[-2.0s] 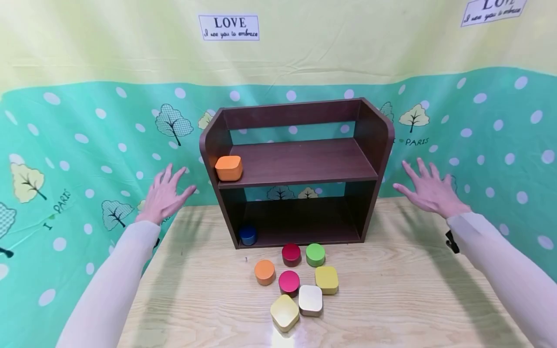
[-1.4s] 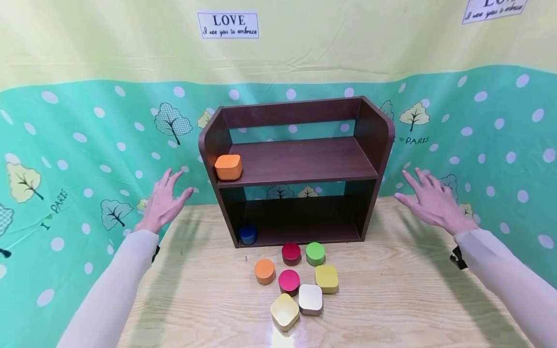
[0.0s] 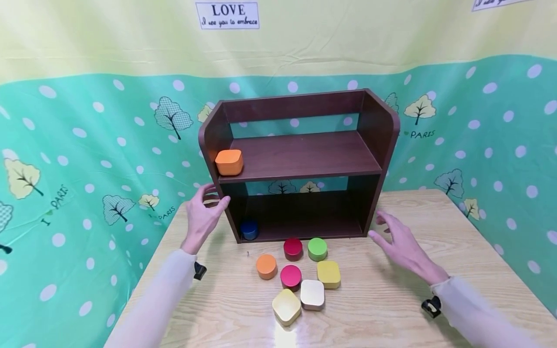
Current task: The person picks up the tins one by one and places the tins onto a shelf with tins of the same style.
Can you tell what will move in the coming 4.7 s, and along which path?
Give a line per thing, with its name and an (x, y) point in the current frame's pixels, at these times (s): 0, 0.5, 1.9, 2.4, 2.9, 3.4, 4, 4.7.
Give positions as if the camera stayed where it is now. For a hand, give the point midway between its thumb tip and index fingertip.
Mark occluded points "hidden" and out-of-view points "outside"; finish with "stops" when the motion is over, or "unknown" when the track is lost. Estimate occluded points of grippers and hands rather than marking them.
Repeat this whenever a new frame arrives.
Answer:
bright yellow square tin: (328, 274) (328, 274) (328, 274) (329, 273) (328, 273) (330, 269) (325, 254) (303, 217)
right hand: (372, 223) (350, 245) (330, 279) (326, 277) (324, 277) (326, 271) (320, 257) (300, 219)

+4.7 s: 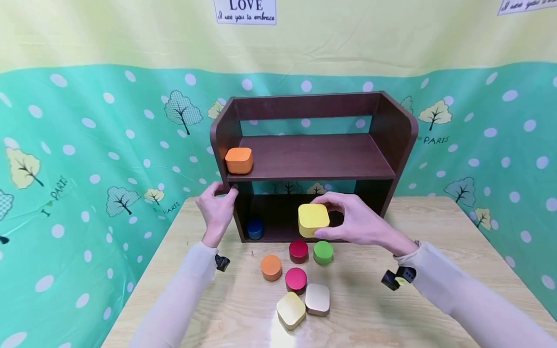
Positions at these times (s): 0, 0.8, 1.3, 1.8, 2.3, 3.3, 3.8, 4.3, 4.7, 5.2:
bright yellow square tin: (313, 219) (289, 177) (280, 164) (274, 163) stops
right hand: (310, 222) (286, 178) (278, 165) (272, 163) (271, 163) (307, 173) (329, 202) (332, 234) (329, 253) (325, 274)

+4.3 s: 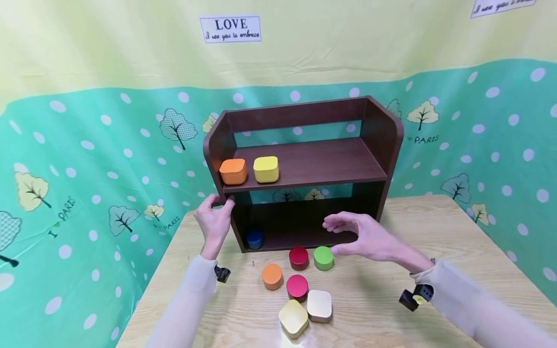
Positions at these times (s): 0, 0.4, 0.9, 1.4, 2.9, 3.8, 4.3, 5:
right hand: (326, 237) (325, 257) (322, 278) (324, 293) (319, 309) stops

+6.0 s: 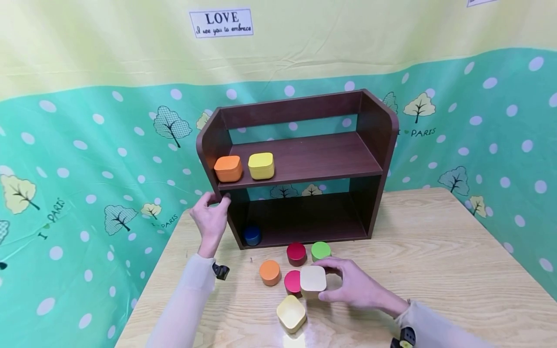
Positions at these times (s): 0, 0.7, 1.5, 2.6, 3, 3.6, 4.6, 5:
beige metallic square tin: (313, 281) (310, 258) (306, 226) (301, 180) (300, 164) (297, 163) stops
right hand: (311, 284) (307, 260) (305, 228) (302, 179) (301, 163) (297, 160) (298, 161) (312, 161)

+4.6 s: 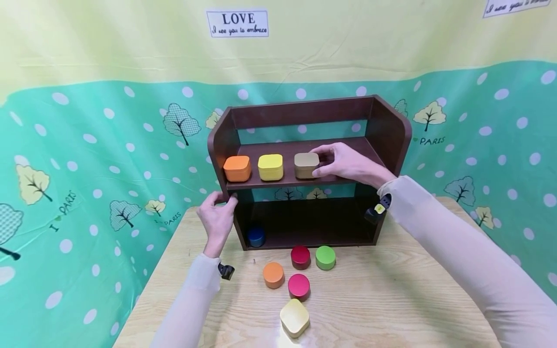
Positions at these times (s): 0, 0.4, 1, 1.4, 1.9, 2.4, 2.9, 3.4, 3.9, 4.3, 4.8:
right hand: (308, 164) (323, 164) (342, 177) (343, 198) (335, 231) (330, 248) (324, 264) (318, 275) (311, 296) (307, 304) (308, 310)

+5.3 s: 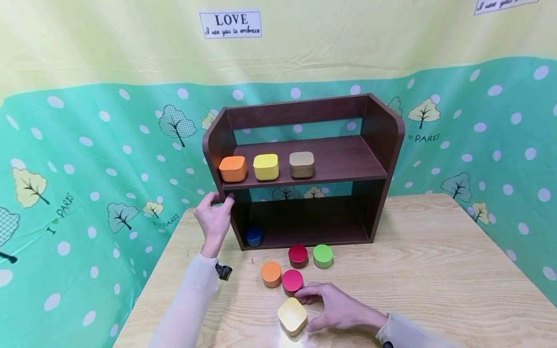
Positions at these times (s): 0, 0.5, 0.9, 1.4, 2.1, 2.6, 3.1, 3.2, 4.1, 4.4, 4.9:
pale yellow square tin: (292, 316) (292, 315) (289, 320) (288, 322) (287, 324) (287, 326) (288, 327) (289, 326) (303, 308) (310, 298) (320, 279)
right hand: (297, 317) (291, 318) (288, 323) (286, 326) (286, 329) (286, 331) (287, 333) (288, 332) (300, 311) (307, 300) (318, 280)

